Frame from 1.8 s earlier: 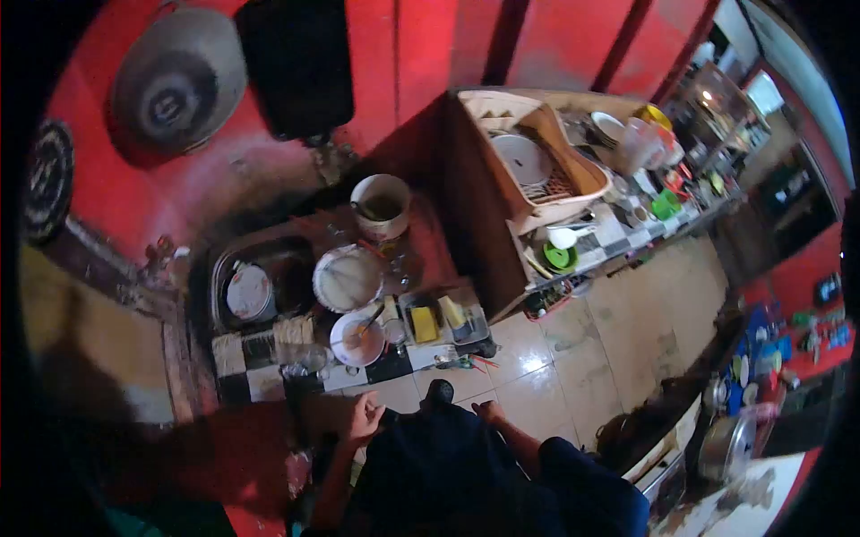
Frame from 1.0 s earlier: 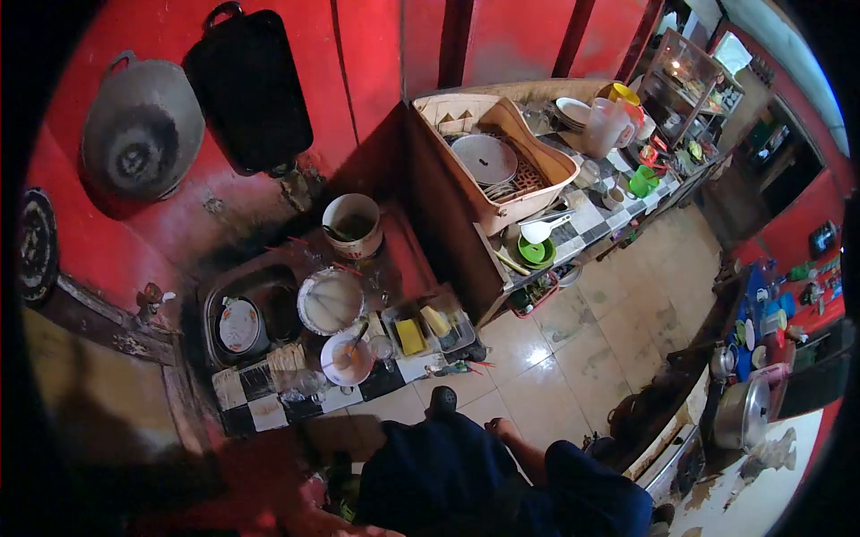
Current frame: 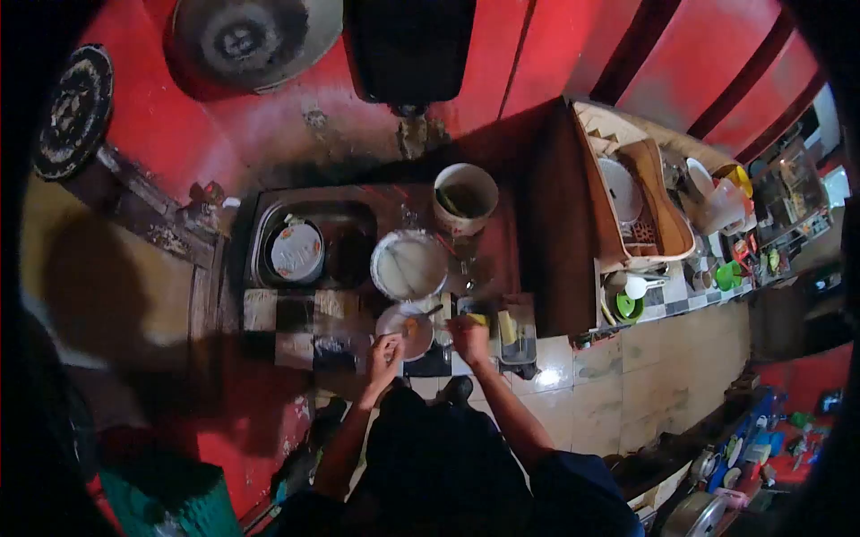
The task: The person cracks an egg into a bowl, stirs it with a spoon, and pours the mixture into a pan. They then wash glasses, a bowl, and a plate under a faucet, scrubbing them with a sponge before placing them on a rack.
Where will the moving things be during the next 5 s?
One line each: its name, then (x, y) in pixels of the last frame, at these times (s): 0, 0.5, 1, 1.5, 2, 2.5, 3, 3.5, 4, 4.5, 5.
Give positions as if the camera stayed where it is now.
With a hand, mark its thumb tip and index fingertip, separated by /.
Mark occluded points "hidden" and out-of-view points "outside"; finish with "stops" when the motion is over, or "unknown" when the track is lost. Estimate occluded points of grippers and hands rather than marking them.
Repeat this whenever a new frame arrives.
red plastic straws: hidden (501, 265) (510, 316) (504, 349) (492, 366) (483, 341) (512, 421) (501, 455) (503, 387) (511, 369) (511, 369)
left hand: (401, 341)/(398, 332) (443, 251)/(438, 229) (410, 182)/(381, 170) (406, 171)/(405, 169) (399, 163)/(391, 150) (517, 409)/(525, 404) (546, 459)/(559, 449) (529, 470)/(543, 461) (407, 429)/(406, 424) (408, 437)/(404, 431) (395, 422)/(392, 418)
right hand: (449, 323)/(452, 319) (496, 249)/(499, 248) (521, 293)/(510, 295) (515, 330)/(511, 324) (516, 364)/(509, 355) (483, 391)/(502, 372) (544, 453)/(543, 447) (543, 476)/(541, 473) (534, 391)/(532, 391) (500, 352)/(503, 349) (484, 420)/(486, 418)

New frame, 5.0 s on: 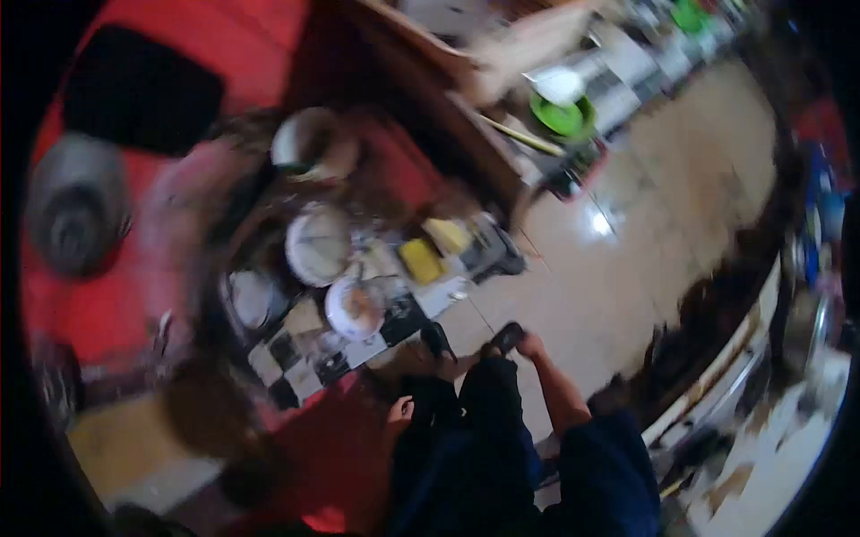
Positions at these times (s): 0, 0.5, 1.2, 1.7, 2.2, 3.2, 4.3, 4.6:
metal spoon: (358, 279) (358, 279) (358, 279) (358, 279) (358, 279) (358, 279) (291, 259) (272, 253)
clear glass mug: (392, 290) (392, 290) (392, 290) (357, 300) (319, 310) hidden hidden hidden
left hand: (410, 397)/(409, 392) (346, 374)/(328, 373) (320, 355)/(323, 354) (287, 313)/(293, 318) (294, 341)/(303, 345) (323, 363)/(326, 364) (281, 276)/(275, 272) (253, 330)/(255, 329)
right hand: (512, 337)/(515, 332) (539, 390)/(539, 386) (379, 305)/(386, 304) (275, 295)/(277, 293) (320, 323)/(332, 318) (352, 186)/(358, 168) (306, 186)/(305, 183) (267, 243)/(269, 241)

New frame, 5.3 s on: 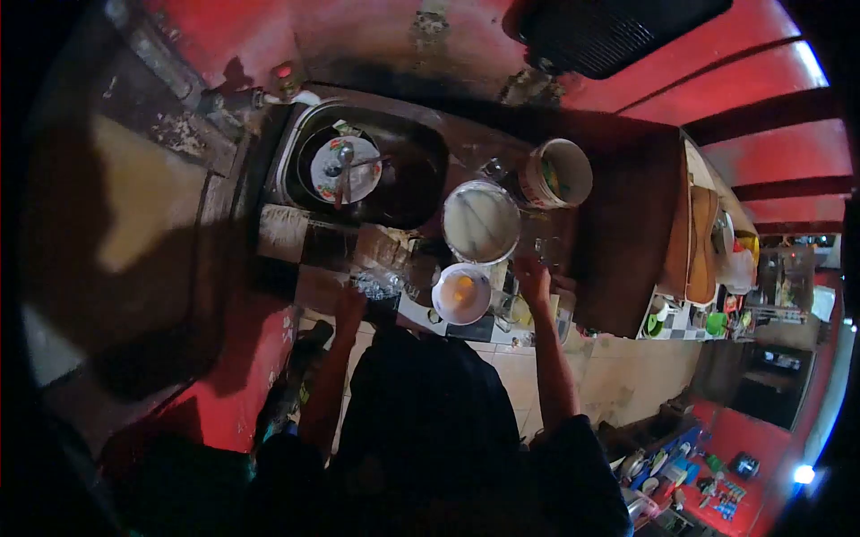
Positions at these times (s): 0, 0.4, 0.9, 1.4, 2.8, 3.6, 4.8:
small white bowl: (461, 294) (462, 294) (429, 266) (402, 208) (409, 186) (402, 191) (402, 191)
clear glass mug: (378, 281) (378, 281) (355, 286) (322, 269) (306, 246) stops
crumpled clear plastic wrapper: hidden hidden hidden (372, 286) (358, 293) (492, 359) hidden
blue plastic bag: hidden hidden hidden hidden hidden (554, 360) (497, 330)
left hand: (363, 293)/(360, 286) (435, 287)/(435, 292) (364, 308)/(358, 314) (333, 292)/(328, 294) (362, 293)/(352, 289) (502, 375)/(515, 357) (490, 347)/(486, 348)
right hand: (518, 259)/(519, 256) (454, 329)/(456, 327) (439, 285)/(435, 296) (408, 213)/(422, 196) (414, 205)/(425, 203) (499, 359)/(494, 352) (485, 327)/(484, 324)

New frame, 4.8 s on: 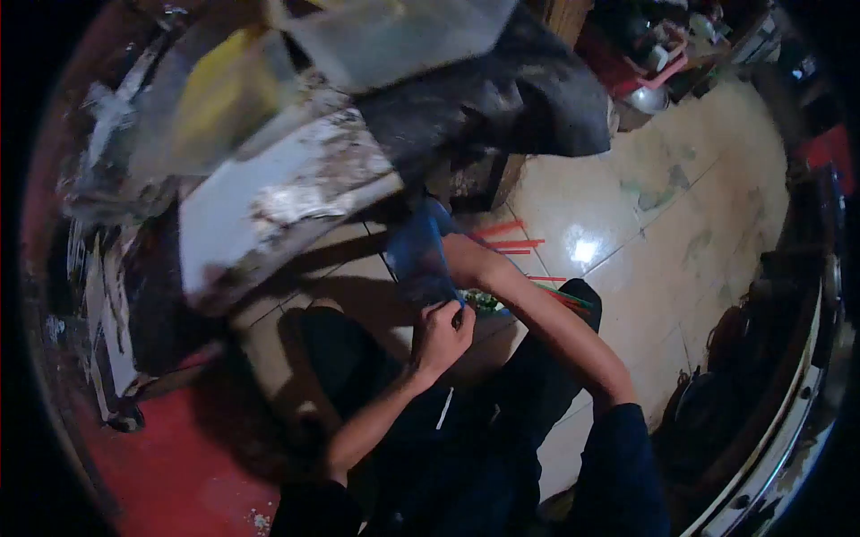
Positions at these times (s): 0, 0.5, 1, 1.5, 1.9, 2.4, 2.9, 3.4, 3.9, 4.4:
clear glass mug: (65, 343) (65, 343) (65, 343) (65, 343) (65, 343) (65, 343) (65, 343) (65, 343) (65, 343) (69, 310)
pale yellow sponge: outside outside outside outside outside (374, 70) (378, 68) (380, 57) (419, 37) hidden
blue plastic bag: (421, 252) (328, 262) (328, 262) (328, 262) hidden hidden hidden hidden hidden hidden
left hand: (467, 306)/(461, 316) (430, 449)/(425, 410) outside (187, 522)/(180, 511) unknown
right hand: (439, 269)/(431, 265) (559, 272)/(555, 249) outside unknown

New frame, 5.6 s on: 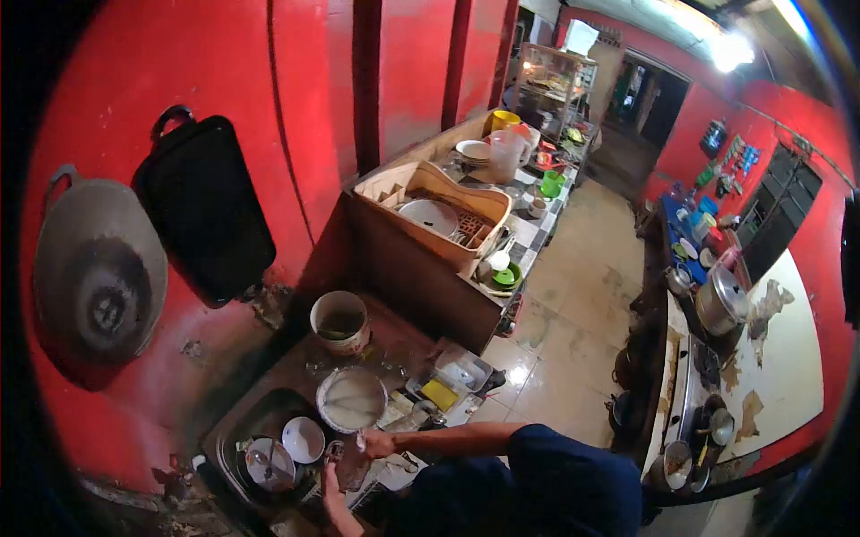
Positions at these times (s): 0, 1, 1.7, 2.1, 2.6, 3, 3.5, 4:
clear glass mug: (349, 465) (342, 434) (351, 479) (352, 493) stops
clear glass mug: (413, 418) (413, 418) (413, 418) (413, 418) (410, 420) (363, 427) (318, 466) (308, 455)
pale yellow sponge: (361, 440) (328, 397) (347, 461) (356, 470) (410, 371) (374, 414) (321, 459) (328, 477)
left hand: (331, 452)/(341, 455) (328, 427)/(334, 418) (363, 482)/(333, 475) (357, 480)/(336, 482) (430, 421)/(404, 421) (356, 424)/(358, 428) (309, 453)/(302, 458) (307, 467)/(303, 452)
right hand: (360, 463)/(353, 457) (328, 413)/(330, 408) (340, 466)/(336, 462) (348, 462)/(353, 453) (418, 377)/(414, 369) (366, 419)/(375, 414) (339, 479)/(319, 472) (320, 475)/(299, 466)

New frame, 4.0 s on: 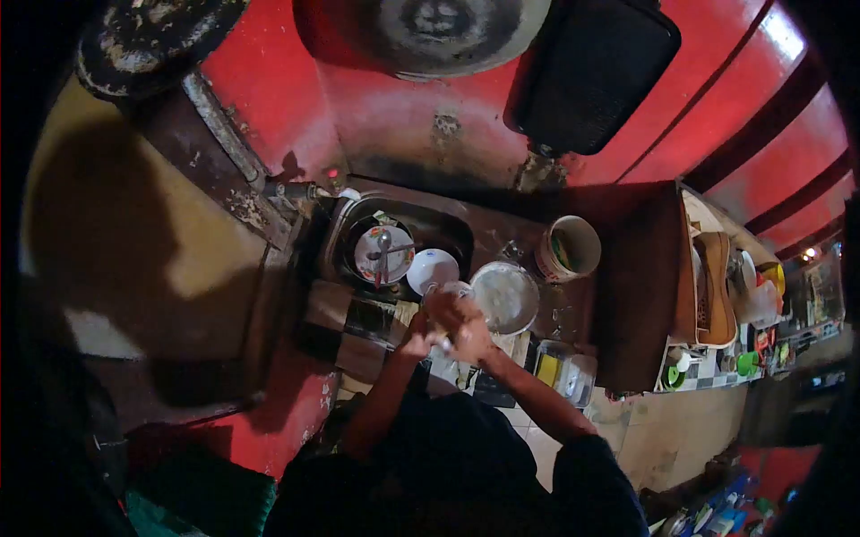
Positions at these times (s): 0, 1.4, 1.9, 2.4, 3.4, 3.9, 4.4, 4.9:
clear glass mug: (447, 303) (460, 302) (469, 307) (469, 311) (457, 364) stops
clear glass mug: (554, 299) (554, 299) (554, 299) (554, 299) (554, 299) (558, 294) (473, 290) (458, 336)
pale yellow sponge: (445, 341) (487, 341) (506, 308) (503, 293) (583, 374) (575, 372) (579, 338) (472, 343)
left hand: (437, 311)/(448, 298) (453, 308)/(448, 301) (484, 309)/(491, 303) (458, 316)/(456, 303) (557, 320)/(551, 319) (558, 311)/(555, 307) (461, 297)/(463, 292) (458, 303)/(451, 301)
right hand: (441, 331)/(438, 307) (505, 321)/(494, 324) (499, 329)/(499, 318) (489, 303)/(505, 274) (586, 372)/(584, 368) (568, 379)/(582, 363) (583, 347)/(587, 338) (464, 351)/(466, 343)

